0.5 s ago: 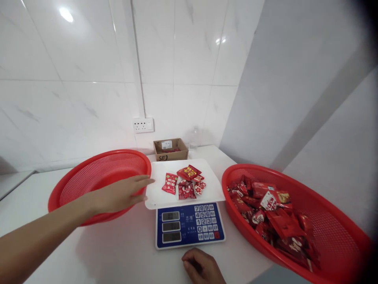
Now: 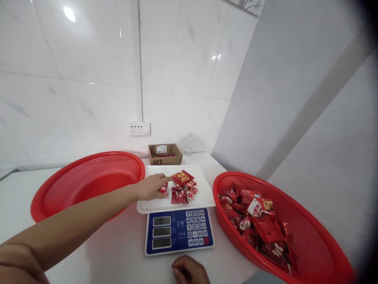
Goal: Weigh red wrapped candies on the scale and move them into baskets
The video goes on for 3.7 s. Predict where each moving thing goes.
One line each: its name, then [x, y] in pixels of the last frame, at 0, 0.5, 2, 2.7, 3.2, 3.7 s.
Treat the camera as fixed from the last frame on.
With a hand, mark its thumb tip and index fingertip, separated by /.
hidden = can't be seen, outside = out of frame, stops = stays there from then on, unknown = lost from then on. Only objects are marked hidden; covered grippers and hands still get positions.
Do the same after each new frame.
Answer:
bright red candy packet: [164, 189] hidden [121, 189] hidden hidden hidden
dark red patterned candy packet: [180, 195] [180, 195] [182, 196] [139, 171] hidden hidden
left hand: [166, 196]/[173, 180] [136, 186]/[136, 173] [183, 202]/[189, 189] [137, 174]/[142, 171] [162, 189]/[165, 174] [194, 196]/[195, 185]

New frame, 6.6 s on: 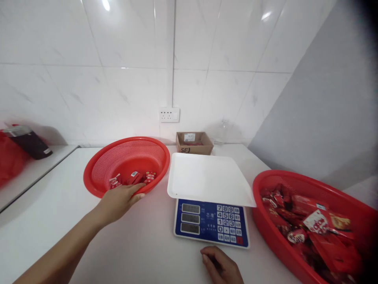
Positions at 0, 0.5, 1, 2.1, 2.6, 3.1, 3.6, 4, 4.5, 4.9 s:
red plastic basket: [127, 167] hidden hidden hidden hidden hidden hidden hidden [79, 170] [79, 170]
red and yellow candy packet: hidden hidden hidden [245, 179] [210, 179] stops

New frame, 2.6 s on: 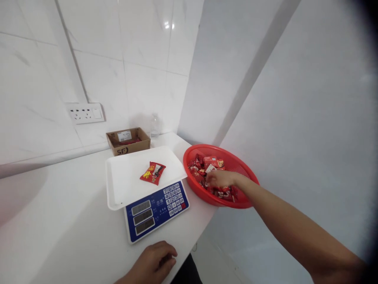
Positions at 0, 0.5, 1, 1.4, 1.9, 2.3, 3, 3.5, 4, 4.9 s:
red candy packet with black character: hidden hidden hidden hidden hidden [218, 161] [155, 158] [154, 157] [165, 167] [166, 172]
red candy packet with white label: hidden hidden hidden hidden hidden hidden hidden [145, 172] [145, 177] [145, 186]
small maroon candy packet: hidden hidden hidden hidden hidden hidden [143, 167] [135, 170] [137, 173] [134, 173]
slim red and white candy bar: hidden hidden hidden hidden hidden hidden hidden hidden [127, 170] [128, 184]
left hand: [172, 260]/[177, 260] [172, 258]/[177, 259] [171, 258]/[177, 257] [172, 257]/[177, 258] [171, 260]/[177, 261] [172, 258]/[177, 259] [156, 177]/[144, 159] [142, 161]/[140, 164] [137, 169]/[134, 170] [138, 182]/[141, 179]

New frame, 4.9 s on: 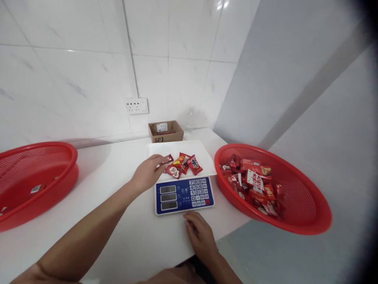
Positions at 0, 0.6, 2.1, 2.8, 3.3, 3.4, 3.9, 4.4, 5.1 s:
slim red and white candy bar: [159, 165] [158, 254] [179, 237] [192, 174] [188, 175] stops
left hand: [168, 166]/[170, 164] [162, 257]/[164, 230] [179, 238]/[181, 232] [173, 225]/[178, 221] [175, 225]/[179, 222] [174, 224]/[178, 222] [175, 228]/[179, 224] [147, 237]/[148, 238] [146, 235]/[148, 238]
right hand: [188, 222]/[183, 217] [189, 226]/[183, 222] [181, 241]/[178, 224] [192, 174]/[196, 171] [190, 177]/[193, 169] [189, 177]/[193, 170] [195, 189]/[197, 180] [186, 222]/[182, 221] [187, 223]/[182, 222]

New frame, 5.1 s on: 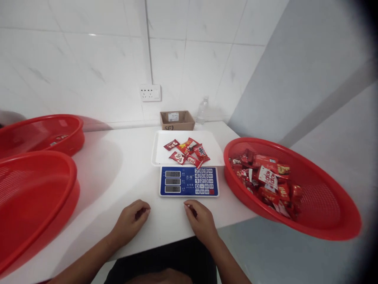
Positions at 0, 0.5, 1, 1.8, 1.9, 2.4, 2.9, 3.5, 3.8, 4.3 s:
small maroon candy packet: [171, 144] [171, 144] [174, 142] [175, 162] [179, 182] [168, 211] [169, 210] [178, 207] [178, 205] [167, 146]
left hand: [149, 209]/[151, 212] [154, 169]/[158, 170] [172, 143]/[172, 141] [174, 161]/[180, 158] [174, 179]/[182, 178] [171, 217]/[169, 219] [177, 216]/[169, 220] [187, 210]/[171, 213] [185, 208]/[174, 211] [166, 147]/[167, 145]
right hand: [188, 206]/[183, 205] [200, 180]/[199, 174] [196, 167]/[193, 159] [194, 173]/[193, 162] [186, 185]/[184, 176] [171, 210]/[173, 217] [171, 210]/[178, 216] [187, 199]/[189, 218] [187, 197]/[189, 215] [191, 193]/[189, 206]

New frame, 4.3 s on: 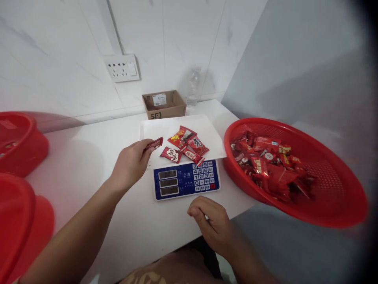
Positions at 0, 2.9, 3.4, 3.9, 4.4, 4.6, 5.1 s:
red plastic basket: [19, 227] [41, 190] [58, 160] stops
red candy packet with black character: [198, 146] [198, 146] [198, 146] [198, 146] [198, 146] [199, 144] [194, 135]
red candy packet with white label: [171, 155] [171, 155] [171, 155] [171, 155] [171, 155] [182, 152] [182, 141]
small maroon candy packet: [154, 144] [166, 150] stops
slim red and white candy bar: [193, 156] [193, 156] [193, 156] [193, 156] [193, 156] [193, 153] [198, 143]
left hand: [153, 147]/[155, 143] [101, 195]/[110, 175] [129, 167]/[127, 147] [184, 172]/[190, 136] [192, 167]/[196, 141] [193, 162]/[196, 140] [191, 143]/[191, 140]
right hand: [193, 206]/[191, 220] [183, 212]/[180, 215] stops

